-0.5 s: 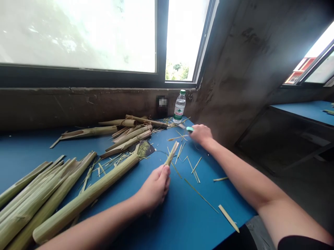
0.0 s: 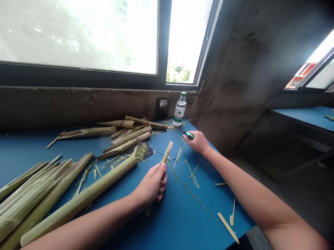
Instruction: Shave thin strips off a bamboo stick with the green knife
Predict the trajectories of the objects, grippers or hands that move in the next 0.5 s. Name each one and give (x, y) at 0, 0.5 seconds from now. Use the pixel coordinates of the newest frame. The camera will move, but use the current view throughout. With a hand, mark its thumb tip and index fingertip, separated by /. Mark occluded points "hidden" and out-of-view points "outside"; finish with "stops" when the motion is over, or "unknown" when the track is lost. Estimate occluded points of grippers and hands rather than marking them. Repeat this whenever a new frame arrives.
green-handled knife: (187, 134) (184, 142)
right hand: (184, 136)/(188, 141) (174, 146)/(173, 142)

